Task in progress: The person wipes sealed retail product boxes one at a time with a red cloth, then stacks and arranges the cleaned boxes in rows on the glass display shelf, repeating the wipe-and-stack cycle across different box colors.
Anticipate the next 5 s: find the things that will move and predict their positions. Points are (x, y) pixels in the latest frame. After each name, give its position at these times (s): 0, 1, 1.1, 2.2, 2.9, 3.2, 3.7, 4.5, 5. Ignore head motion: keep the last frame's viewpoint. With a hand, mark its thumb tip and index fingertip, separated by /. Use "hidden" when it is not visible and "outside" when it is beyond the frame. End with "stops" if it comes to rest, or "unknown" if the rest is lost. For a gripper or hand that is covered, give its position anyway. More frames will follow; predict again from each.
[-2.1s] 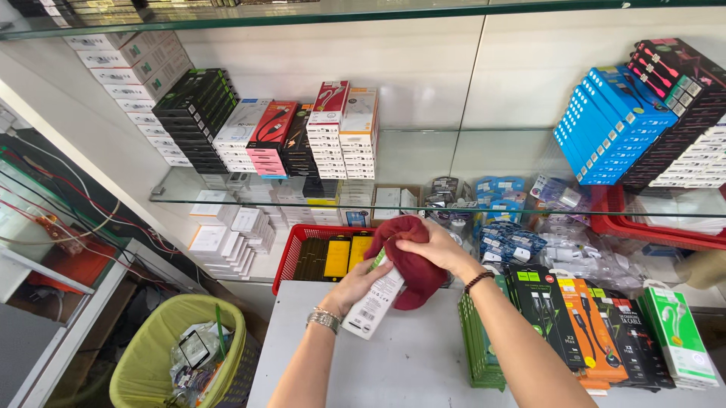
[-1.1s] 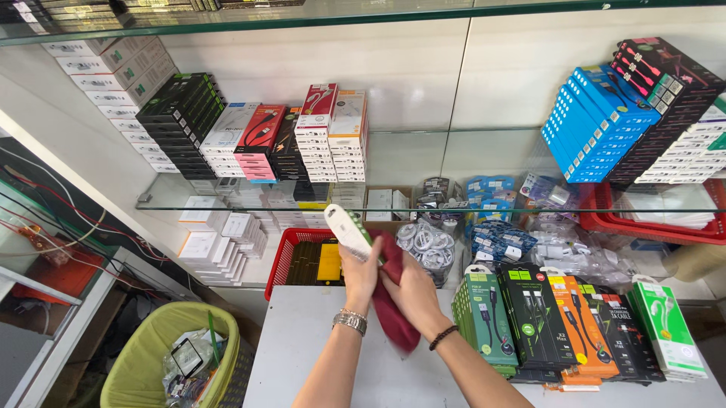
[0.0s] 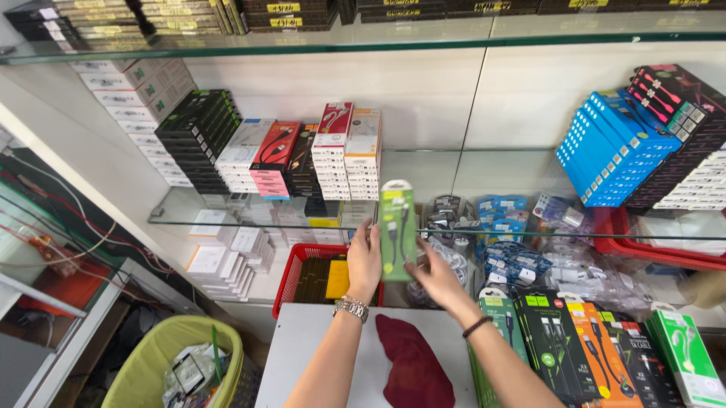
dark red cloth: (413, 363) (413, 363) (413, 363) (484, 283) (446, 302) (448, 273) (417, 280) (441, 320) (422, 338)
light green cable box: (397, 232) (394, 173) stops
teal green cable box: (503, 329) (503, 329) (503, 329) (503, 329) (448, 352) (418, 312) (402, 332) (390, 285) (386, 290)
left hand: (374, 228)/(371, 223) (391, 236)/(388, 216) (393, 248)/(391, 229) (445, 300)/(437, 293) (411, 282)/(428, 285) (425, 302)/(414, 283) (414, 292)/(410, 267) (368, 249)/(378, 243) (355, 248)/(365, 238)
right hand: (406, 268)/(414, 245) (424, 240)/(428, 235) (408, 290)/(413, 280) (486, 283)/(494, 259) (436, 314)/(436, 278) (444, 254)/(442, 242) (415, 266)/(421, 246) (425, 299)/(426, 284) (412, 311)/(418, 284)

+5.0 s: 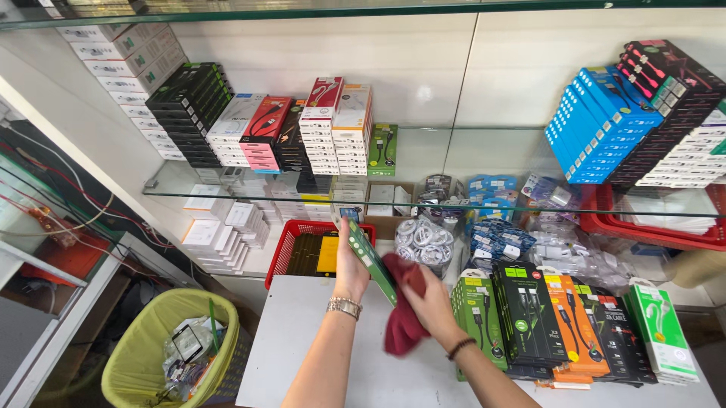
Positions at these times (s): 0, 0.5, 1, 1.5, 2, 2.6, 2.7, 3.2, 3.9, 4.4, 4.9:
dark red cloth: (403, 306) (411, 309) (405, 264) (396, 349) (397, 333) (397, 333) (397, 333) (397, 333) (406, 303) (399, 298) (405, 237)
teal green cable box: (370, 261) (372, 264) (384, 262) (360, 240) (392, 157) (384, 141) stops
light green cable box bundle: (480, 317) (480, 317) (480, 317) (480, 317) (480, 317) (480, 317) (480, 317) (482, 326) (356, 270) (358, 255) (387, 258)
left hand: (343, 223)/(355, 214) (370, 236)/(373, 231) (393, 241)/(384, 236) (348, 202)/(342, 203) (368, 186)/(365, 179) (388, 199)/(377, 174) (402, 211)/(396, 203) (481, 314)/(456, 292) (338, 249)/(363, 248) (336, 237)/(363, 232) (390, 270)/(394, 245)
right hand: (398, 283)/(405, 258) (408, 294)/(407, 268) (412, 231)/(396, 233) (387, 304)/(396, 286) (408, 176)/(412, 162) (395, 184)/(406, 158) (413, 192)/(413, 179) (464, 247)/(456, 245) (407, 295)/(413, 277) (404, 306)/(403, 281) (404, 234)/(405, 222)

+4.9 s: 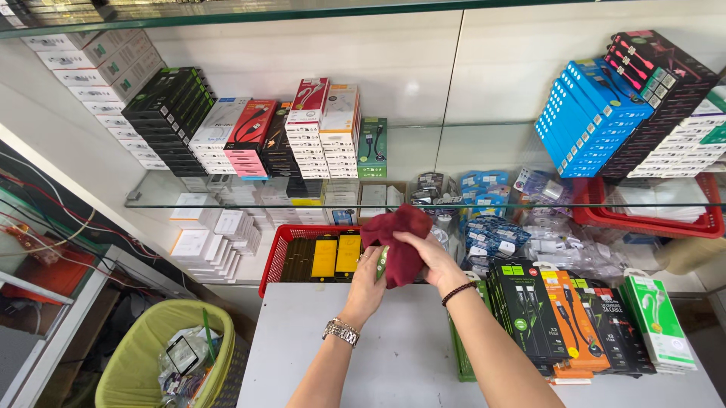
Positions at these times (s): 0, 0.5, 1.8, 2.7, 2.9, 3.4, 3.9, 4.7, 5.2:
dark red cloth: (398, 240) (400, 258) (424, 234) (387, 350) stops
light green cable box bundle: (381, 263) (379, 260) (389, 279) (362, 237) (385, 180) (372, 139) (377, 142) stops
tall stack of black and green cable boxes: (525, 312) (525, 312) (525, 312) (525, 312) (525, 312) (525, 312) (525, 312) (496, 303) (489, 302)
stack of black and red data cable boxes: (622, 329) (622, 329) (622, 329) (622, 329) (622, 329) (622, 329) (622, 329) (601, 315) (606, 324)
left hand: (385, 272)/(388, 247) (375, 240)/(361, 219) (393, 260)/(389, 247) (347, 216)/(369, 216) (350, 185)/(355, 184) (371, 201)/(366, 168) (440, 231)/(423, 206) (491, 287)/(472, 267) (448, 310)/(419, 303)
right hand: (398, 236)/(398, 223) (397, 248)/(395, 238) (411, 222)/(413, 214) (383, 269)/(378, 258) (404, 213)/(409, 197) (377, 169)/(385, 146) (438, 210)/(433, 203) (589, 290)/(569, 312) (557, 346)/(539, 352)

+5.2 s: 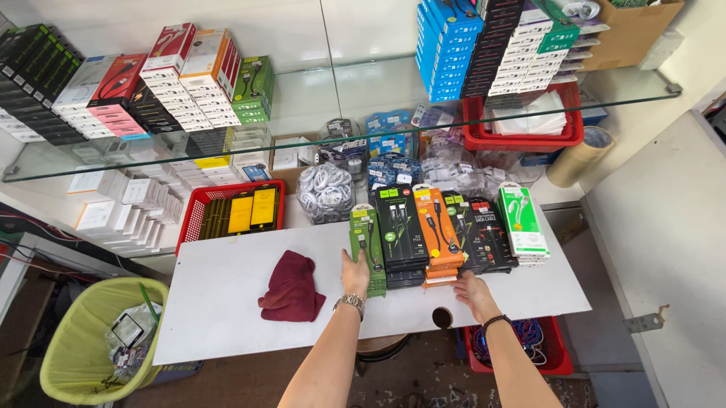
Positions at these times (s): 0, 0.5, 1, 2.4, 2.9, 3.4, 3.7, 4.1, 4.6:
stack of light green cable boxes: (368, 249) (365, 249) (297, 260) (270, 260) stops
tall stack of black and green cable boxes: (400, 233) (400, 232) (327, 238) (298, 236) stops
stack of orange cable boxes: (438, 232) (431, 228) (355, 234) (335, 232) stops
short stack of black and green cable boxes: (465, 232) (465, 232) (465, 232) (451, 225) (421, 233) (373, 236) (369, 237) (360, 239) (362, 230)
stack of black and red data cable boxes: (490, 235) (490, 235) (490, 235) (493, 236) (456, 237) (404, 242) (402, 243) (394, 242) (430, 159)
stack of green and white cable boxes: (523, 223) (523, 223) (523, 223) (521, 229) (480, 235) (432, 239) (430, 240) (421, 240) (418, 238)
left hand: (362, 245)/(340, 244) (369, 246)/(351, 245) (302, 260)/(301, 255) (483, 252)/(476, 222) (452, 267)/(446, 236) (402, 270)/(397, 237) (401, 274)/(395, 240) (393, 277)/(387, 243) (411, 132)/(401, 126)
right hand: (460, 261)/(450, 272) (451, 257)/(436, 257) (384, 259)/(371, 260) (509, 224)/(518, 232) (475, 238)/(477, 235) (431, 240)/(434, 237) (430, 243)/(435, 241) (422, 243)/(425, 242) (465, 123)/(456, 114)

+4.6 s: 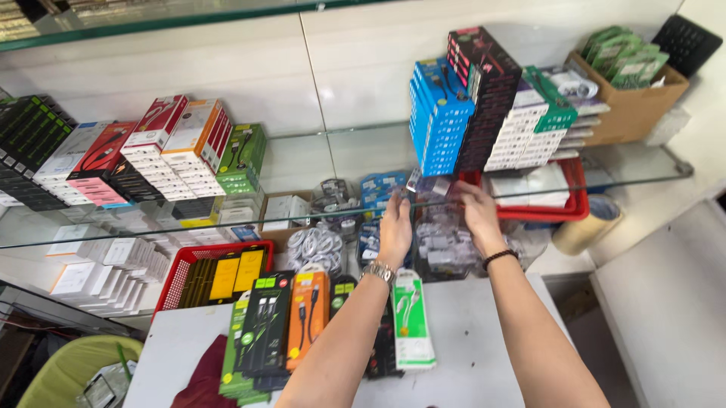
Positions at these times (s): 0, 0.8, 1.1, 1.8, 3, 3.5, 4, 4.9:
stack of blue cable boxes: (439, 116) (410, 122) (410, 118) (450, 176) (452, 290) (442, 293) (444, 305) (444, 305)
left hand: (405, 199)/(396, 190) (363, 151)/(370, 162) (377, 111)/(400, 129) (424, 199)/(422, 190) (475, 308)/(470, 273) (473, 291)/(455, 259) (431, 118)/(436, 129) (447, 85)/(458, 104)
right hand: (462, 190)/(453, 180) (424, 164)/(421, 162) (431, 116)/(395, 130) (482, 193)/(447, 190) (477, 297)/(462, 287) (472, 261)/(460, 270) (517, 111)/(505, 104) (476, 146)/(467, 142)

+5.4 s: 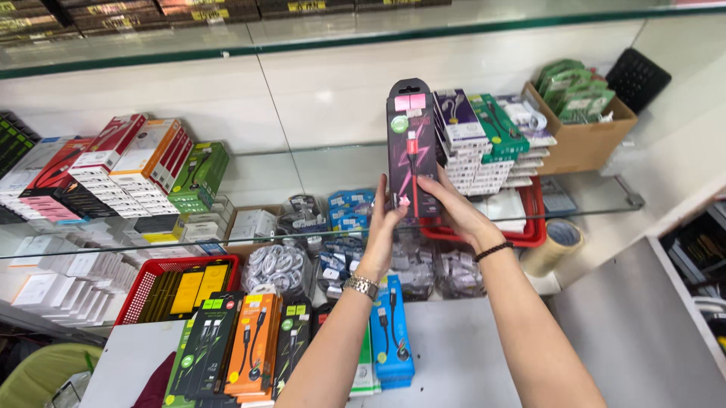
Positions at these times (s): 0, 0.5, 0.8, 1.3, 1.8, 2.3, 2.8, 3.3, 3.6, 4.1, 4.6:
stack of black and pink cable boxes: (412, 150) (454, 315) (430, 337) (427, 331) stops
stack of black and pink cable boxes: (421, 162) (421, 162) (421, 162) (421, 162) (421, 162) (406, 150) (427, 204) (493, 313) (462, 335) (464, 329) (454, 329)
left hand: (405, 207)/(385, 176) (424, 299)/(418, 274) (421, 303)/(416, 277) (400, 209)/(392, 199) (380, 175)/(386, 178) (385, 165)/(395, 174) (425, 235)/(416, 224) (496, 343)/(471, 318) (457, 321)/(453, 302) (435, 337)/(431, 327) (432, 333)/(427, 326)
right hand: (424, 179)/(424, 157) (470, 321)/(457, 316) (436, 328)/(424, 330) (463, 212)/(448, 207) (423, 201)/(419, 192) (425, 165)/(407, 185) (459, 230)/(446, 226) (522, 334)/(498, 324) (483, 338)/(470, 338) (474, 318)/(472, 321) (466, 325)/(466, 324)

